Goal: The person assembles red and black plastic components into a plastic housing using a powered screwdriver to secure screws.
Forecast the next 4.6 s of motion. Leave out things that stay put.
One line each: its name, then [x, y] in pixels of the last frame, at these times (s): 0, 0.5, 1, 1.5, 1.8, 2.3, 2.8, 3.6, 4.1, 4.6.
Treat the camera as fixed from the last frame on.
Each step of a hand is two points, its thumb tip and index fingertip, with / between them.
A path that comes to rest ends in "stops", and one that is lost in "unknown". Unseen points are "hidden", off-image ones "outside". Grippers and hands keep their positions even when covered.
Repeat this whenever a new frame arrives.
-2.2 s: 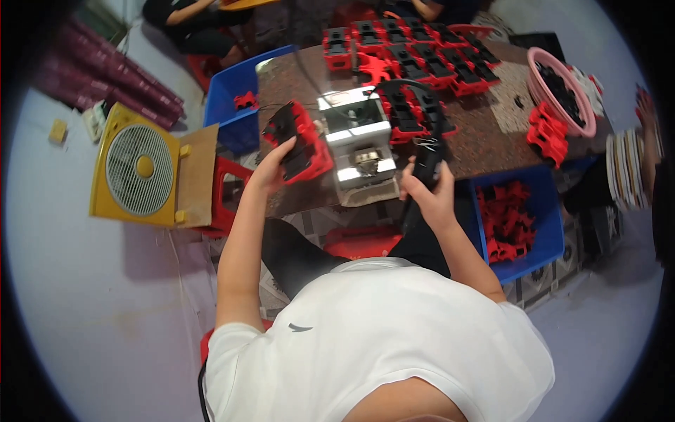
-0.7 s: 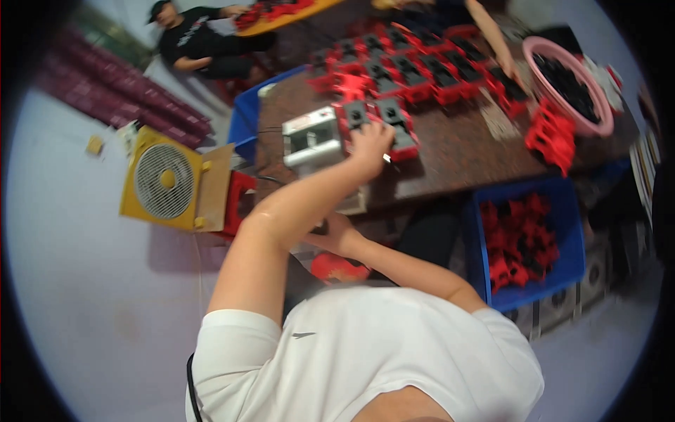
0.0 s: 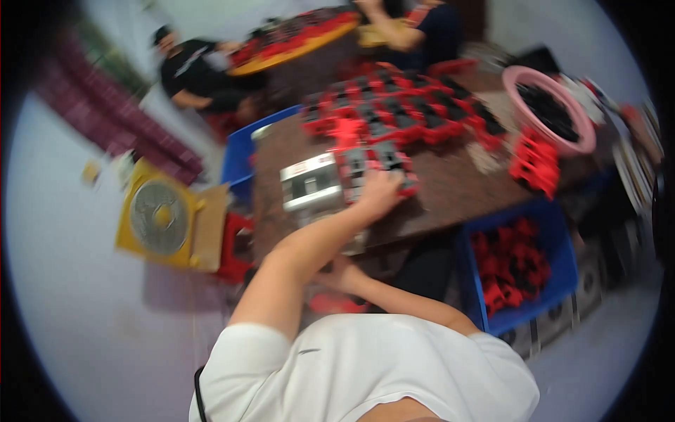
black electric screwdriver: [326, 266] [315, 263] [317, 264] [314, 264] [310, 269] [336, 247] [341, 236] [338, 235] [337, 234] [326, 229]
red housing with black plate: [392, 166] [392, 169] [395, 169] [399, 165] [396, 164] [234, 152] [293, 200] [297, 202] [297, 205] [283, 211]
red housing with black plate: [355, 169] [352, 167] [354, 165] [358, 162] [358, 163] [190, 158] [252, 213] [257, 180] stops
left hand: [403, 196]/[398, 177] [393, 201]/[393, 176] [400, 200]/[397, 181] [393, 198]/[396, 175] [398, 194]/[395, 178] [225, 189]/[200, 177] [288, 230]/[281, 215] [258, 200]/[256, 180] [299, 198]/[292, 188] [161, 171]/[164, 174]
right hand: [309, 278]/[312, 253] [306, 278]/[311, 251] [306, 278]/[314, 249] [304, 278]/[311, 253] [301, 283]/[310, 250] [319, 249]/[328, 237] [324, 235]/[332, 215] unknown

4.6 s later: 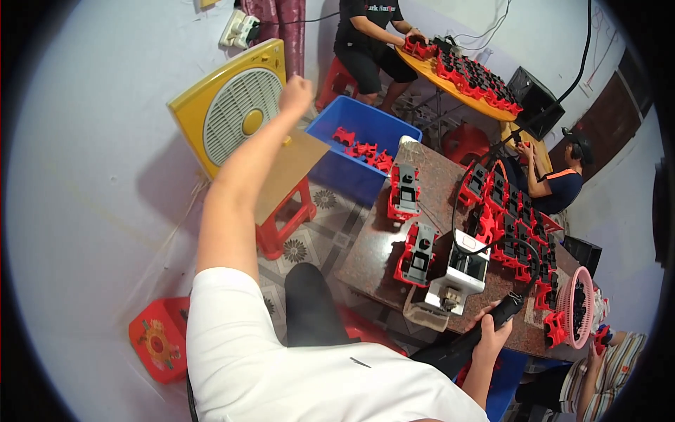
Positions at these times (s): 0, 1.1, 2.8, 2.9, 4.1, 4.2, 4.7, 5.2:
black electric screwdriver: [487, 325] [482, 311] [500, 349] [505, 348] [494, 295] [496, 295] [492, 291] [486, 280]
red housing with black plate: [417, 254] [417, 254] [403, 256] [405, 259] [401, 263] [401, 263] [404, 265] [403, 270]
left hand: [308, 79]/[304, 83] [272, 55]/[268, 60] [398, 243]/[392, 237] [397, 245]/[393, 240] [398, 252]/[384, 237] [397, 252]/[384, 238] [401, 255]/[389, 240] [402, 259]/[387, 242]
right hand: [487, 311]/[495, 303] [479, 299]/[488, 296] [491, 340]/[504, 331] [493, 340]/[507, 332] [484, 283]/[500, 276] [486, 282]/[501, 276] [477, 282]/[492, 275] [476, 272]/[485, 265]

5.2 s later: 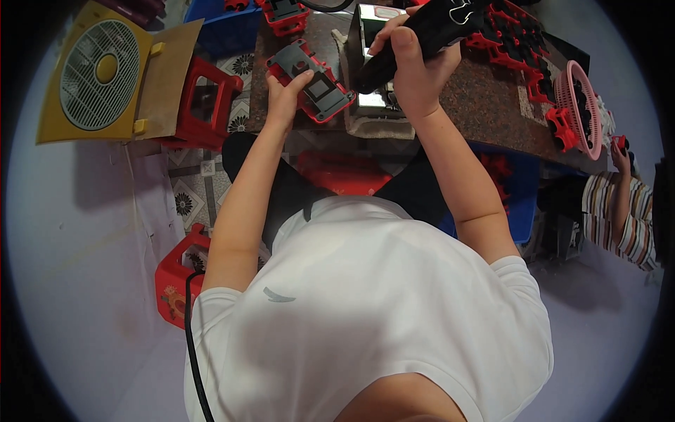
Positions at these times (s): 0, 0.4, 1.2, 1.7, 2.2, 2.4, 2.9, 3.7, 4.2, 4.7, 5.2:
black electric screwdriver: [413, 40] [373, 34] [451, 78] [407, 56] [355, 63] [340, 53] [451, 69] [381, 5] outside outside [429, 63]
right hand: [383, 31]/[400, 19] [328, 45]/[352, 16] [419, 76]/[443, 51] [388, 40]/[391, 22] [315, 78]/[330, 45] [295, 79]/[307, 43] [422, 68]/[439, 37] outside outside outside [399, 55]/[414, 40]

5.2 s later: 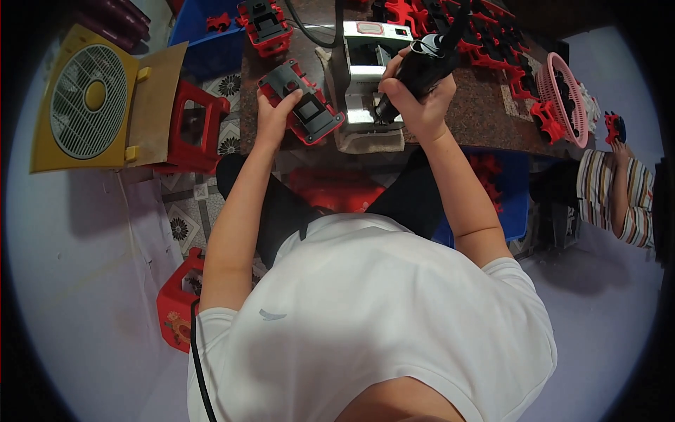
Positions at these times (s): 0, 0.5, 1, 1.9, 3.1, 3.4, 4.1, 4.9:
black electric screwdriver: [413, 76] [306, 26] [262, 18] [471, 80] [438, 77] [416, 72] [365, 56] [430, 86]
red housing with black plate: [301, 102] [302, 103] [299, 103] [312, 54] stops
red housing with black plate: [266, 25] [266, 25] [266, 25] [261, 29] [239, 69] [279, 104] [284, 104] [287, 105]
left hand: [295, 90]/[280, 80] [301, 91]/[284, 80] [304, 93]/[289, 78] [265, 29]/[240, 37] [232, 59]/[241, 51] [280, 101]/[257, 95] [293, 102]/[266, 93] [293, 101]/[269, 92]
right hand: [384, 70]/[397, 54] outside [233, 1]/outside [459, 69]/[470, 45] [402, 77]/[427, 54] [410, 29]/[413, 33] [319, 60]/[343, 38] [406, 82]/[420, 57]

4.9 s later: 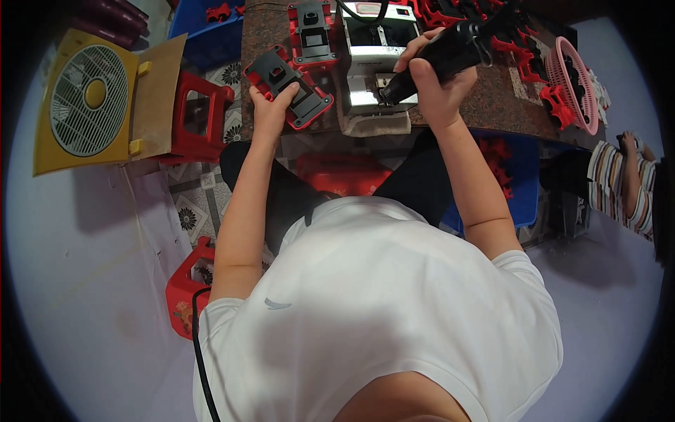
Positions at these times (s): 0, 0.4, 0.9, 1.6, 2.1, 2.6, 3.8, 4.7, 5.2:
black electric screwdriver: [435, 63] [392, 54] [331, 58] [379, 48] [423, 48] [279, 9] [409, 40] [440, 61] [407, 43]
red housing with black plate: [289, 89] [287, 88] [275, 91] [286, 92] stops
right hand: [408, 59]/[423, 33] [368, 27]/[372, 26] [294, 78]/[305, 38] [337, 44]/[356, 25] [392, 40]/[408, 30] outside [371, 30]/[394, 18] [420, 54]/[430, 30] outside

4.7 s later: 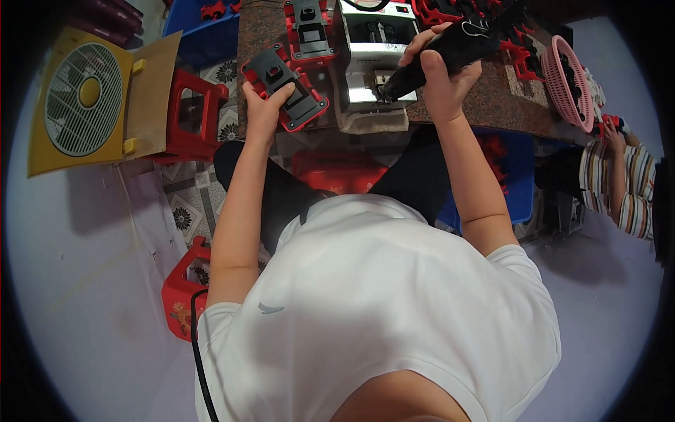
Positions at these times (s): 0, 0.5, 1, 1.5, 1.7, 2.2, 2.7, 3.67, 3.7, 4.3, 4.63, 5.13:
black electric screwdriver: [441, 58] [408, 39] [419, 34] [435, 60] [431, 58] [429, 61] [392, 41] [203, 24] [204, 22] outside [464, 68] [481, 80]
red housing with black plate: [284, 88] [286, 88] [286, 89] [282, 89] [282, 89] [285, 89] [284, 88] [292, 92] [293, 91] [252, 78] [282, 33] [284, 70]
left hand: [291, 85]/[265, 75] [291, 84]/[267, 74] [293, 85]/[269, 75] [290, 85]/[267, 76] [289, 85]/[266, 76] [291, 85]/[267, 76] [291, 85]/[268, 75] [299, 84]/[272, 76] [299, 84]/[272, 76] [242, 69]/[257, 61] [263, 17]/[283, 21] [261, 57]/[282, 61]
right hand: [421, 51]/[431, 27] outside [395, 8]/[409, 7] [411, 59]/[426, 33] [398, 61]/[416, 33] [393, 58]/[415, 34] outside [168, 21]/outside [169, 23]/outside outside [514, 49]/[473, 38] [531, 72]/[495, 55]

